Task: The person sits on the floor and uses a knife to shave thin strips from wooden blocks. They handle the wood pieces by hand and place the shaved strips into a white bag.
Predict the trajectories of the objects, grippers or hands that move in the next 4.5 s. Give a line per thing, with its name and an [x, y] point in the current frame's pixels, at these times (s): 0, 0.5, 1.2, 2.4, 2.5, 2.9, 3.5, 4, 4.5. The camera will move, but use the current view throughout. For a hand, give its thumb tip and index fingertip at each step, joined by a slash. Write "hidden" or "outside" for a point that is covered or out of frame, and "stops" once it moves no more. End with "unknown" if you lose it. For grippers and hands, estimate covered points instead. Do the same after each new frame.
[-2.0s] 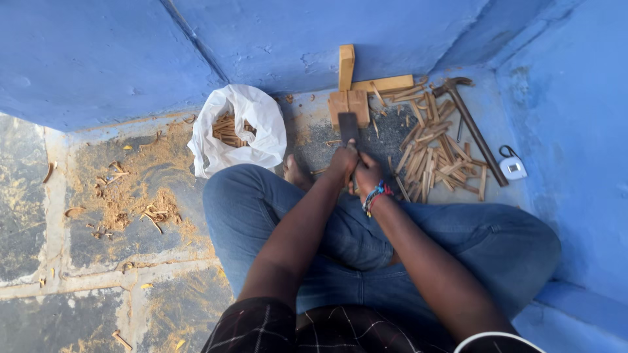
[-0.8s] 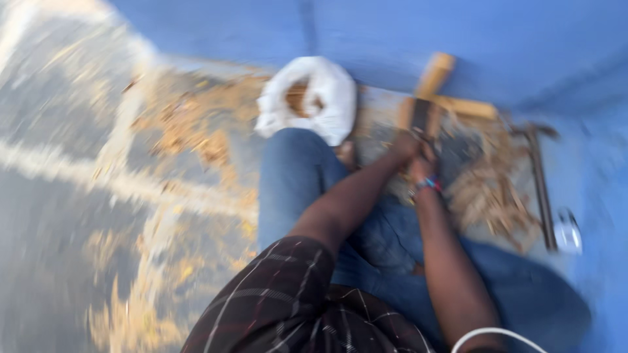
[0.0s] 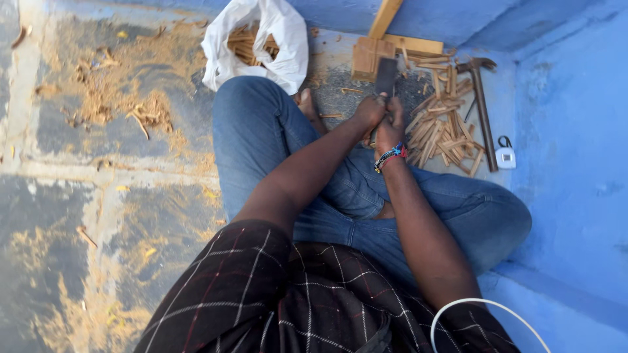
wide flat-bladed chisel knife: [385, 84] [376, 88] [377, 72] [388, 83] [384, 84] [371, 85] [373, 74] [404, 72] [393, 86]
left hand: [386, 94]/[389, 109] [374, 95]/[378, 110] [376, 80]/[373, 95] [369, 72]/[373, 64] [369, 74]/[373, 60] [371, 87]/[367, 103] [375, 78]/[373, 100] [373, 76]/[372, 67] [363, 71]/[369, 66]
right hand: [385, 114]/[392, 99] [377, 109]/[378, 99] [377, 98]/[378, 89] [381, 108]/[386, 98] [379, 108]/[384, 97] [375, 110]/[371, 100] [376, 99]/[372, 90] [392, 100]/[393, 93] [387, 106]/[386, 102]

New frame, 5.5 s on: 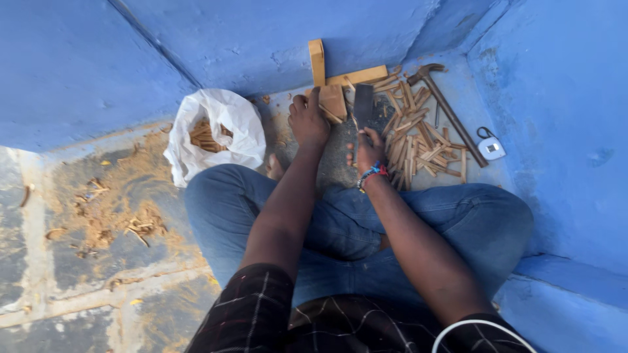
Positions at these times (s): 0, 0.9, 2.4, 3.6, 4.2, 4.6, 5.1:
wide flat-bladed chisel knife: [364, 112] [349, 114] [331, 106] [348, 106] [349, 112] [352, 112] [347, 117]
thin wooden stick: [330, 114] [325, 90] hidden [334, 83] [277, 90] hidden hidden
left hand: [320, 113]/[319, 93] [324, 113]/[325, 98] [328, 111]/[335, 128] [331, 95]/[332, 88] [283, 105]/[267, 71] [202, 129]/[201, 116] [248, 119]/[249, 113]
right hand: [360, 132]/[361, 128] [350, 136]/[349, 131] [340, 128]/[333, 128] [348, 134]/[347, 127] [347, 135]/[348, 128] [351, 136]/[353, 129] [349, 143]/[350, 136]

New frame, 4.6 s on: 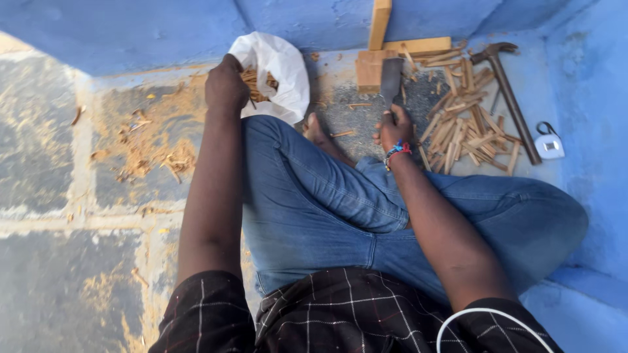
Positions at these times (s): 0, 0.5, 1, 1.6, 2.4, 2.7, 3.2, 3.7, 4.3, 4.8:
thin wooden stick: hidden hidden hidden hidden hidden [472, 118] [354, 58] [362, 69] [361, 65] [365, 74]
left hand: [235, 81]/[236, 66] [280, 75]/[283, 69] [468, 140]/[477, 136] [487, 143]/[503, 146] [510, 124]/[519, 112] [472, 98]/[483, 91] [349, 61]/[352, 57] [358, 90]/[355, 87] [360, 92]/[361, 84] [353, 87]/[356, 74]
right hand: [385, 112]/[389, 105] [381, 118]/[383, 112] [381, 119]/[386, 112] [385, 113]/[390, 106] [383, 111]/[387, 105] [379, 118]/[381, 113] [386, 115]/[386, 111] [380, 116]/[380, 112] [374, 118]/[376, 113] [386, 118]/[399, 105]

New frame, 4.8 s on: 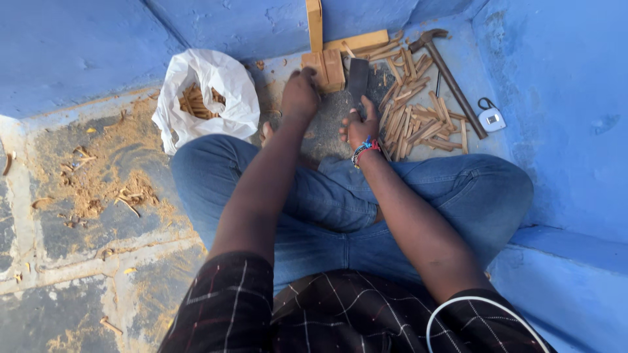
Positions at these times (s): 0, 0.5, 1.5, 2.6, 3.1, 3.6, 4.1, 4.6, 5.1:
wide flat-bladed chisel knife: [357, 86] [347, 83] [341, 84] [340, 93] [328, 102] [325, 78] [365, 56] [370, 73] [359, 82]
left hand: [313, 83]/[314, 70] [320, 89]/[324, 79] [315, 88]/[318, 85] [334, 100]/[340, 108] [329, 107]/[336, 116] [324, 81]/[332, 100] [312, 78]/[312, 68] [302, 86]/[285, 66] [300, 88]/[291, 70]
right hand: [351, 110]/[360, 95] [344, 114]/[352, 97] [340, 114]/[348, 98] [342, 118]/[344, 104] [339, 127]/[335, 114] [329, 103]/[328, 90] [352, 91]/[363, 75] [361, 104]/[370, 90] [350, 108]/[360, 95]

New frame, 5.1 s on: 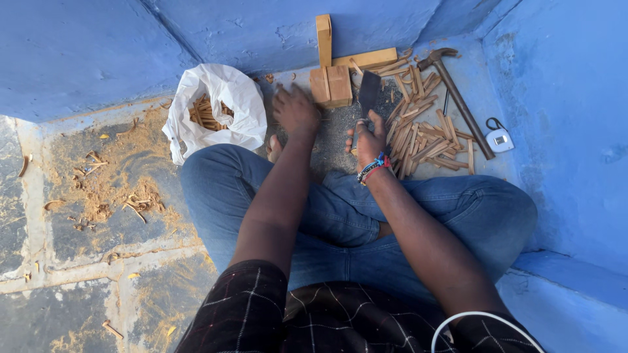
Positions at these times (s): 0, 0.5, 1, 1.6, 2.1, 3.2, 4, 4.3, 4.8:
wide flat-bladed chisel knife: [368, 98] [360, 101] [352, 105] [346, 104] [347, 107] [336, 111] [334, 90] [334, 88] [361, 88]
left hand: [310, 102]/[301, 84] [324, 97]/[329, 91] [324, 92]/[327, 89] [324, 98]/[326, 96] [328, 102]/[324, 83] [337, 115]/[340, 129] [333, 92]/[341, 107] [333, 91]/[339, 109] [324, 99]/[326, 95]
right hand: [358, 123]/[368, 111] [350, 128]/[360, 114] [343, 129]/[353, 115] [344, 135]/[351, 116] [345, 137]/[352, 119] [345, 139]/[336, 129] [338, 112]/[333, 105] [339, 112]/[336, 100] [356, 116]/[362, 102]

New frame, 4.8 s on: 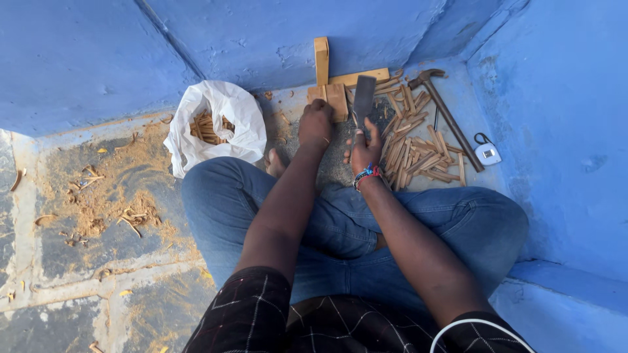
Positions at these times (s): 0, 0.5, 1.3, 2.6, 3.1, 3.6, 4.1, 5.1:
wide flat-bladed chisel knife: [363, 104] [350, 111] [337, 125] [337, 108] [332, 105] [372, 111] [360, 110] [351, 122]
left hand: [328, 114]/[330, 110] [325, 111]/[330, 107] [337, 126]/[344, 140] [337, 107]/[344, 123] [330, 108]/[335, 124] [330, 117]/[336, 109] [328, 116]/[330, 112] [331, 118]/[326, 102]
right hand: [358, 131]/[364, 118] [351, 137]/[355, 124] [346, 148]/[340, 137] [346, 131]/[339, 124] [342, 128]/[340, 117] [369, 131]/[373, 120] [361, 135]/[364, 124] [354, 143]/[356, 130]

